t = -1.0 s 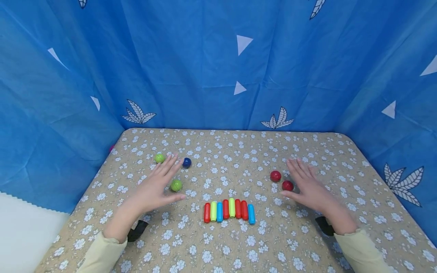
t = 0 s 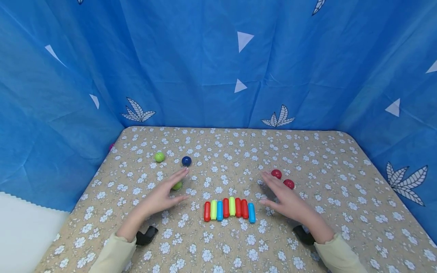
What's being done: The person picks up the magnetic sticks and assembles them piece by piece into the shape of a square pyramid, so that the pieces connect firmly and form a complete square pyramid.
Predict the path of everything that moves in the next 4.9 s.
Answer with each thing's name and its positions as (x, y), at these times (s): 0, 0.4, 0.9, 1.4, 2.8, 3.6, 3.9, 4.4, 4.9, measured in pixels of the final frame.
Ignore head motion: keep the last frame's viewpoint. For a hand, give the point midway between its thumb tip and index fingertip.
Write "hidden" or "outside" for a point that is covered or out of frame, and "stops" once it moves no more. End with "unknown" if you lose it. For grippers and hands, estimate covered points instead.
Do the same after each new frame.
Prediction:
red magnetic ball: (277, 174) (277, 174) (277, 174) (274, 177) (252, 173) (243, 181) stops
red magnetic stick: (207, 212) (207, 212) (207, 212) (207, 212) (219, 175) (229, 179) stops
left hand: (186, 185) (181, 185) (184, 185) (205, 206) (221, 176) (230, 181) (229, 182) (229, 182) (204, 168)
right hand: (261, 190) (255, 196) (276, 178) (275, 178) (252, 175) (241, 183) stops

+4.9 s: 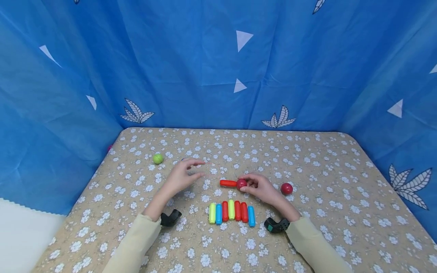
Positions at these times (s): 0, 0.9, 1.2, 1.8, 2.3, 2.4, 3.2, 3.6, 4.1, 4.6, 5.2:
green magnetic ball: (175, 186) (176, 185) (178, 183) (208, 180) (209, 180) (209, 180) (215, 182) (215, 182) (215, 181) (215, 182) (221, 173)
left hand: (203, 170) (176, 186) (180, 184) (210, 181) (211, 180) (211, 179) (217, 184) (216, 183) (215, 182) (216, 182) (214, 179)
right hand: (239, 185) (239, 185) (239, 185) (239, 186) (239, 186) (239, 186) (239, 185) (239, 184) (240, 184) (227, 183) (229, 182)

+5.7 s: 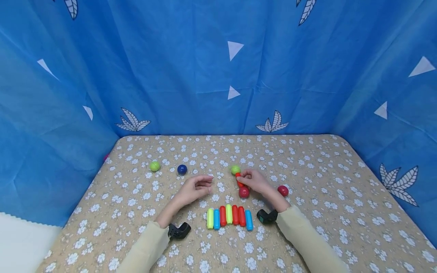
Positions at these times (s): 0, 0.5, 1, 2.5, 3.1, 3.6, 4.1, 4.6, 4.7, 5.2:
yellow-green magnetic stick: (210, 218) (210, 218) (209, 216) (215, 181) (224, 169) (226, 168) stops
left hand: (210, 186) (209, 205) (214, 222) (211, 183) (220, 171) (222, 169) (221, 169) (219, 168) (214, 165) (183, 169)
right hand: (239, 180) (240, 180) (240, 179) (240, 179) (240, 179) (239, 178) (241, 167) (237, 168) stops

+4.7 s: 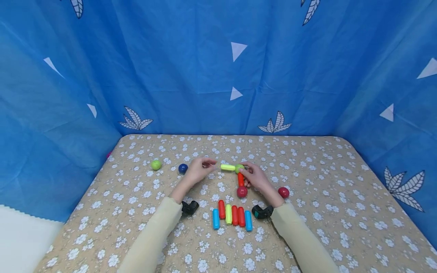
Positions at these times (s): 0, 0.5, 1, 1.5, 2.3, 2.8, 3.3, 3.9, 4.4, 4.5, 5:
red magnetic ball: (242, 192) (242, 192) (242, 192) (242, 192) (242, 192) (242, 192) (241, 190) (220, 182) (215, 184) stops
red magnetic stick: (241, 180) (241, 179) (241, 179) (241, 180) (241, 180) (241, 180) (241, 178) (231, 179) (227, 182) stops
green magnetic ball: (240, 168) (239, 168) (239, 168) (240, 169) (239, 169) (239, 169) (241, 167) (242, 173) (239, 179) stops
yellow-green magnetic stick: (228, 168) (228, 167) (228, 167) (228, 168) (228, 169) (227, 169) (230, 166) (237, 164) (235, 168) stops
dark blue magnetic ball: (183, 168) (182, 168) (205, 168) (213, 167) (215, 168) (215, 169) (218, 165) (232, 156) stops
left hand: (214, 165) (183, 168) (206, 170) (214, 169) (217, 169) (212, 168) (162, 157) (157, 164) (161, 164) (160, 163) (193, 183)
right hand: (238, 168) (238, 167) (239, 167) (239, 168) (238, 167) (238, 167) (240, 165) (242, 175) (235, 177) stops

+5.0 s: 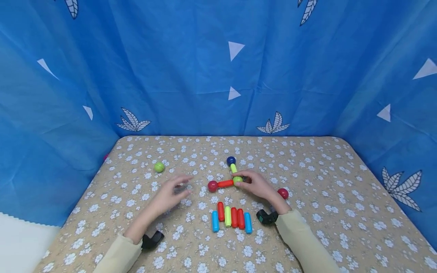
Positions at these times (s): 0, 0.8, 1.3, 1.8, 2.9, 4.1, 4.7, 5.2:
red magnetic ball: (213, 186) (213, 186) (213, 188) (213, 191) (211, 193) (209, 193) stops
red magnetic stick: (225, 184) (226, 184) (226, 186) (226, 189) (225, 192) (223, 192) stops
green magnetic ball: (238, 180) (238, 181) (238, 184) (239, 186) (238, 189) (236, 190) stops
yellow-green magnetic stick: (234, 169) (234, 170) (235, 171) (235, 174) (235, 177) (233, 177) stops
light blue magnetic stick: (215, 221) (215, 220) (220, 229) (221, 229) (212, 164) (220, 167) stops
left hand: (191, 185) (218, 223) (213, 229) (217, 231) (207, 168) (216, 169) stops
right hand: (233, 180) (233, 182) (233, 185) (234, 188) (233, 190) (229, 193) (228, 192) (232, 166)

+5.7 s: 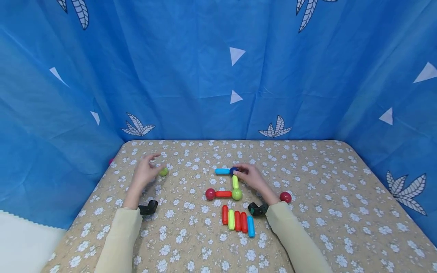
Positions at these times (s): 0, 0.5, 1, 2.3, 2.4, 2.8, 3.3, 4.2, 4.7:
green magnetic ball: (163, 171) (170, 169) (191, 166) (209, 172) stops
left hand: (162, 161) (169, 170) (191, 166) (209, 173) (209, 173) (203, 166) (223, 214) (226, 217) (222, 205)

